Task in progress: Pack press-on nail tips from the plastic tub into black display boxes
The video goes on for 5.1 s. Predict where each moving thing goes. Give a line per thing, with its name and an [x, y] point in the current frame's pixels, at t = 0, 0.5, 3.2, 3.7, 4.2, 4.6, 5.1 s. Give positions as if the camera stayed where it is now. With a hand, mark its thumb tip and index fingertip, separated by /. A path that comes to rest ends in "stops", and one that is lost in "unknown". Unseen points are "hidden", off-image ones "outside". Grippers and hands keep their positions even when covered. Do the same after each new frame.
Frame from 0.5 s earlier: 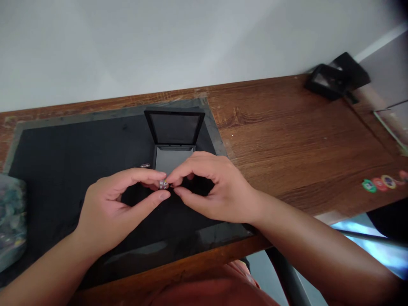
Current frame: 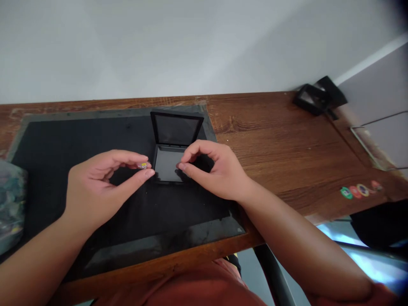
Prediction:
pinkish-brown press-on nail tip: [178, 166] [177, 165] [170, 155] stops
silvery nail tip with yellow-green decoration: [144, 165] [122, 146] [132, 144] [131, 141] [149, 146] [156, 146] [159, 151]
left hand: [151, 170]/[145, 158] [135, 153]/[127, 133] [135, 152]/[139, 134] [134, 149]/[135, 128] [151, 154]/[154, 135] [157, 154]/[161, 139] [160, 156]/[162, 145]
right hand: [183, 165]/[184, 166] [181, 162]/[176, 160] unknown

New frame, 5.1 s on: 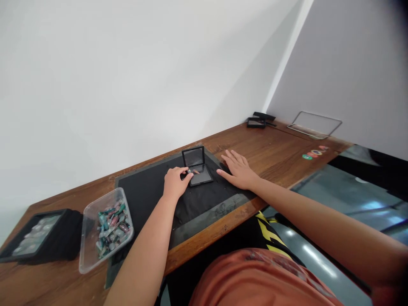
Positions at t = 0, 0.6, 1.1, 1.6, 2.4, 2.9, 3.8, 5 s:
small pink glittery nail tip: [184, 179] [184, 179] [184, 179] [187, 175] [192, 169] [202, 170] [205, 173] [201, 170]
left hand: [191, 174]/[190, 169] [193, 174]/[190, 170] [180, 180]/[182, 180] [184, 177]/[185, 179] [192, 169]/[189, 164] [202, 172]/[194, 164] [203, 172]/[198, 167] [195, 177]/[191, 174]
right hand: [217, 169]/[222, 156] [218, 170]/[219, 159] [220, 169]/[219, 162] [219, 169]/[219, 165] [219, 170]/[218, 168] [201, 176]/[201, 169] [203, 177]/[201, 171] [202, 171]/[199, 168]

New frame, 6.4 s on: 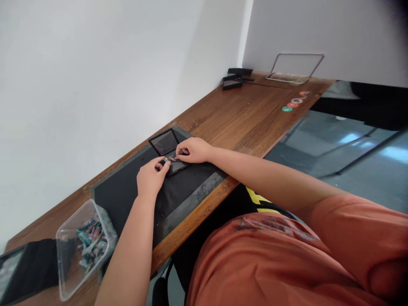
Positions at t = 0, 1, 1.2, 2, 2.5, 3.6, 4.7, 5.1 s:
silvery nail tip with yellow-green decoration: [166, 160] [166, 161] [167, 161] [167, 160] [167, 159] [168, 163] [171, 166] [172, 167]
left hand: [168, 162]/[165, 158] [170, 164]/[166, 160] [170, 164]/[166, 159] [169, 162]/[166, 159] [166, 162]/[165, 158] [170, 166]/[167, 163] [175, 169]/[171, 164] [178, 168]/[172, 167]
right hand: [179, 156]/[178, 156] [178, 151]/[176, 152] [180, 153]/[176, 153] [178, 158]/[175, 160] [178, 159]/[170, 155] [178, 161]/[168, 156] [177, 163]/[171, 156] [177, 164]/[171, 157]

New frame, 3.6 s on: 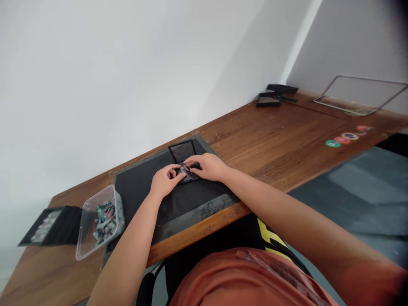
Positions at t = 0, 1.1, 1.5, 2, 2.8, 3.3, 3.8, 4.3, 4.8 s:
left hand: [184, 173]/[181, 169] [187, 177]/[185, 171] [190, 178]/[185, 174] [186, 177]/[185, 175] [182, 171]/[180, 177] [186, 176]/[180, 175] [180, 169]/[181, 170] [189, 173]/[182, 173] [191, 174]/[188, 174]

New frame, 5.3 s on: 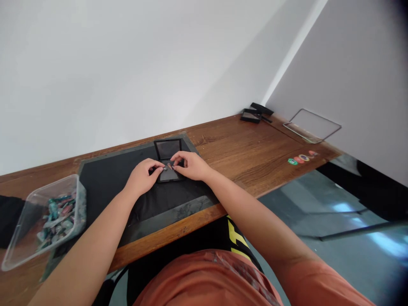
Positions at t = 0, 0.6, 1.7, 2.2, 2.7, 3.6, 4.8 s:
left hand: [162, 167]/[164, 168] [163, 169]/[166, 165] [165, 172]/[166, 169] [167, 172]/[167, 167] [166, 168]/[165, 162] [58, 208]/[62, 202] [167, 160]/[166, 158]

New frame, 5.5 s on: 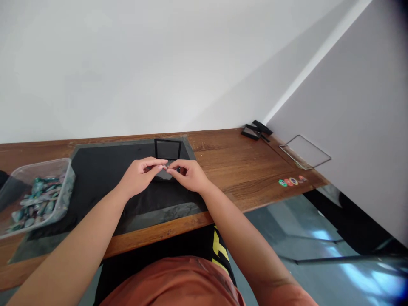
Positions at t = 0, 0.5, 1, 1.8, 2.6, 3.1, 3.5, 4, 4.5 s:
pale pink press-on nail tip: [164, 167] [166, 170] [167, 170] [168, 171] [168, 171] [168, 173] [177, 164] [172, 166] [171, 167]
left hand: [164, 165]/[168, 162] [171, 167]/[172, 160] [172, 167]/[171, 161] [170, 167]/[170, 159] [169, 167]/[164, 157] [171, 168]/[168, 160] [156, 160]/[152, 154] [161, 169]/[160, 162] [162, 170]/[161, 163]
right hand: [168, 171]/[167, 172] [165, 176]/[169, 170] [167, 176]/[168, 168] [167, 172]/[170, 172] [166, 178]/[168, 176] [165, 179]/[166, 169] [174, 169]/[176, 162] [170, 172]/[173, 166] [171, 171]/[173, 167]

